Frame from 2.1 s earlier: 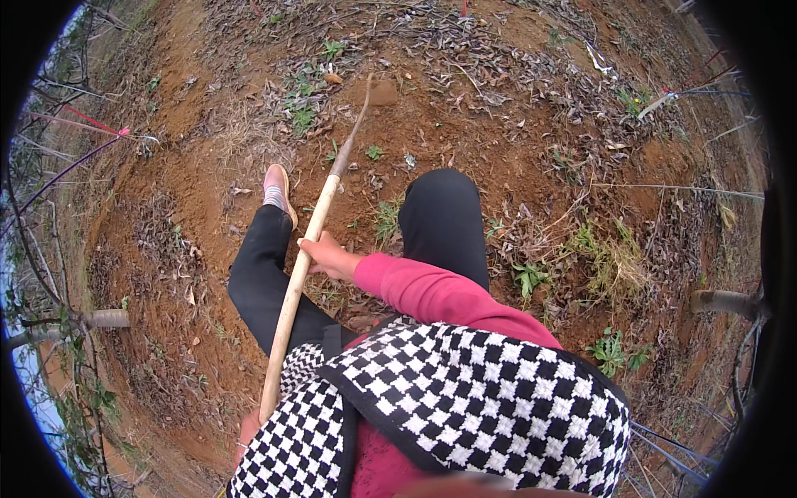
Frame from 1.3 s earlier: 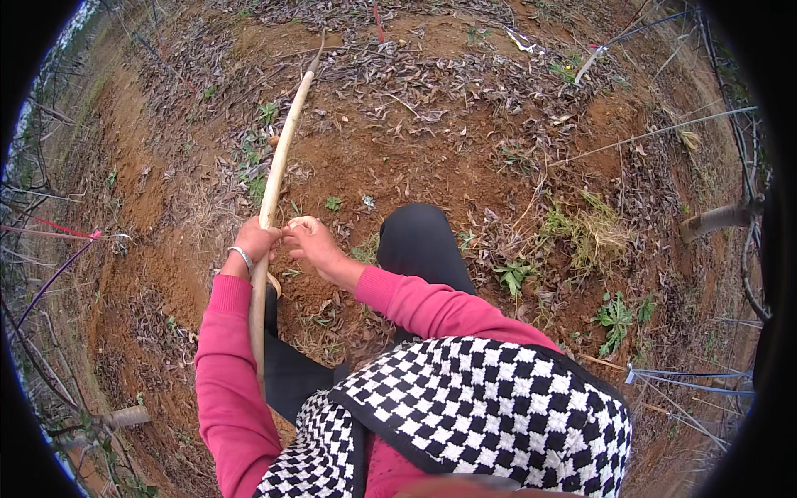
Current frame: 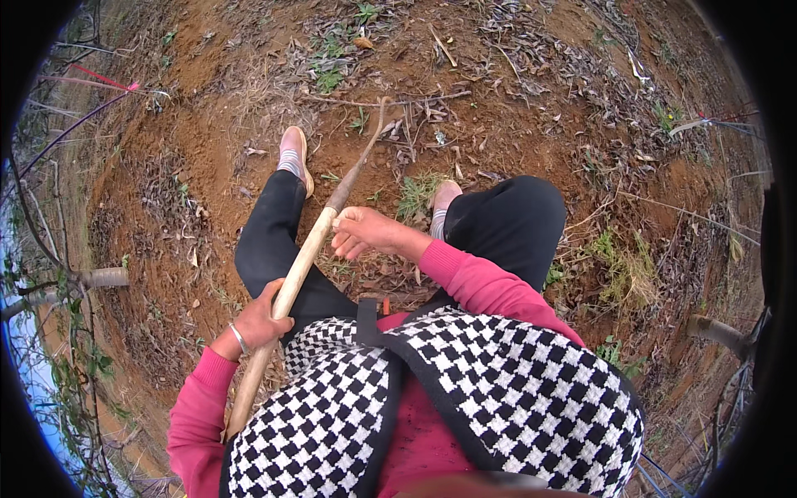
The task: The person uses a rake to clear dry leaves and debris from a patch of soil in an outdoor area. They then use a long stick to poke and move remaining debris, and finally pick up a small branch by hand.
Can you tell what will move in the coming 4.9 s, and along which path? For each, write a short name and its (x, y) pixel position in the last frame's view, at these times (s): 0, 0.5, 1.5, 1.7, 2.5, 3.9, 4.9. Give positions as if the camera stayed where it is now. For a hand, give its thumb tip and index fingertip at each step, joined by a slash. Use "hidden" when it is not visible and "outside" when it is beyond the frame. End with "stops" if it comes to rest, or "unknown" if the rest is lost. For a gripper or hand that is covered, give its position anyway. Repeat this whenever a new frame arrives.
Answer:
long wooden-handled hoe: (305, 259) (313, 255) (311, 265) (313, 267) (316, 297) hidden (319, 286)
thin brown branch: (389, 102) (392, 107) (404, 140) (437, 144) (549, 79) (443, 117) (437, 154)
left hand: (292, 322)/(285, 281) (296, 308)/(297, 281) (303, 294)/(304, 276) (311, 294)/(310, 280) (330, 226)/(323, 208) (463, 223)/(478, 187) (431, 214)/(430, 211)
right hand: (339, 221)/(341, 230) (439, 125)/(445, 121) (441, 139)/(446, 136) (478, 145)/(482, 140) (561, 50)/(545, 61) (429, 91)/(424, 112) (405, 117)/(413, 140)

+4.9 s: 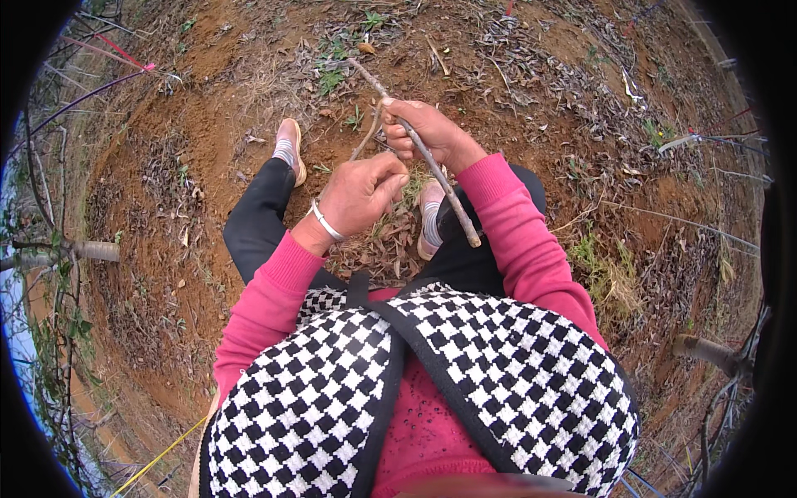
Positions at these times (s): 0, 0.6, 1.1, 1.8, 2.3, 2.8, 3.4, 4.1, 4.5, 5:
long wooden-handled hoe: (364, 143) (364, 143) (364, 143) (364, 143) (364, 143) (364, 143) (300, 241) (257, 263) (282, 267) (286, 237)
thin brown branch: (408, 128) (335, 136) (319, 151) (398, 124) (417, 98) (369, 146) (379, 159) (437, 100) (430, 155) (416, 166)
thin curved twig piece: hidden hidden hidden (296, 134) (244, 190) (210, 235) stops
left hand: (399, 180)/(399, 178) (286, 129)/(272, 115) (284, 155)/(264, 147) (362, 78)/(334, 85) (239, 200)/(230, 191) (343, 174)/(351, 184) (332, 174)/(324, 167) (259, 246)/(280, 241) (315, 230)/(307, 224) (307, 233)/(302, 221)
right hand: (386, 100)/(391, 120) (361, 143)/(366, 164) (366, 163)/(378, 182) (403, 81)/(394, 94) (433, 65)/(424, 65) (414, 90)/(426, 69) (397, 172)/(408, 178) (444, 115)/(431, 121) (440, 162)/(439, 153) (421, 176)/(418, 164)

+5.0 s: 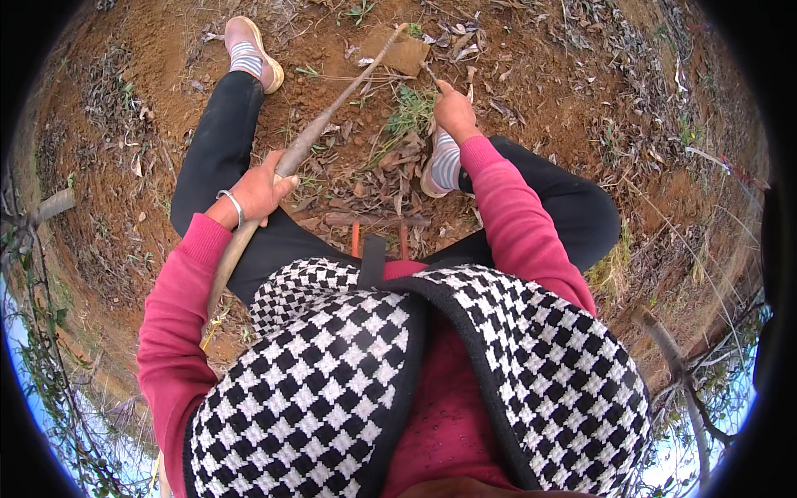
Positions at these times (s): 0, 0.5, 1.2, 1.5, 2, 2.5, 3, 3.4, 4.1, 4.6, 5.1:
long wooden-handled hoe: (268, 193) (278, 200) stops
thin brown branch: (438, 83) (432, 74) (428, 57) (432, 71) (436, 70) (430, 79) (449, 26) (438, 58) (440, 59) (432, 70) (431, 69)
left hand: (296, 180)/(286, 158) (306, 184)/(293, 162) (311, 182)/(299, 161) (311, 182)/(301, 161) (312, 179)/(302, 158) (312, 182)/(297, 160) (312, 186)/(301, 163) stops
right hand: (444, 99)/(440, 81) (436, 92)/(434, 78) (428, 71)/(429, 58) (432, 85)/(435, 72) (434, 89)/(437, 76) (428, 97)/(432, 83) (443, 38)/(447, 29) (437, 75)/(442, 62) (437, 75)/(442, 66) (429, 87)/(435, 73) (429, 90)/(434, 76)

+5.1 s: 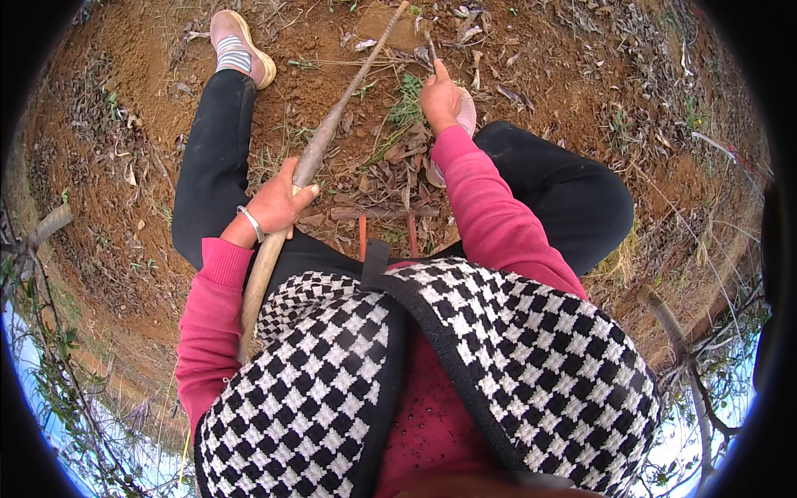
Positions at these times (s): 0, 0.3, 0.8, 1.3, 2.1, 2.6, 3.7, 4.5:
thin brown branch: (433, 55) (449, 44) (438, 62) (423, 56) (455, 51) (437, 49) (439, 70) (431, 58)
right hand: (432, 77)/(437, 62) (450, 56)/(456, 44) (449, 77)/(443, 63) (432, 69)/(425, 55) (469, 62)/(456, 51) (451, 60)/(440, 50) (447, 86)/(444, 75) (435, 81)/(436, 65)

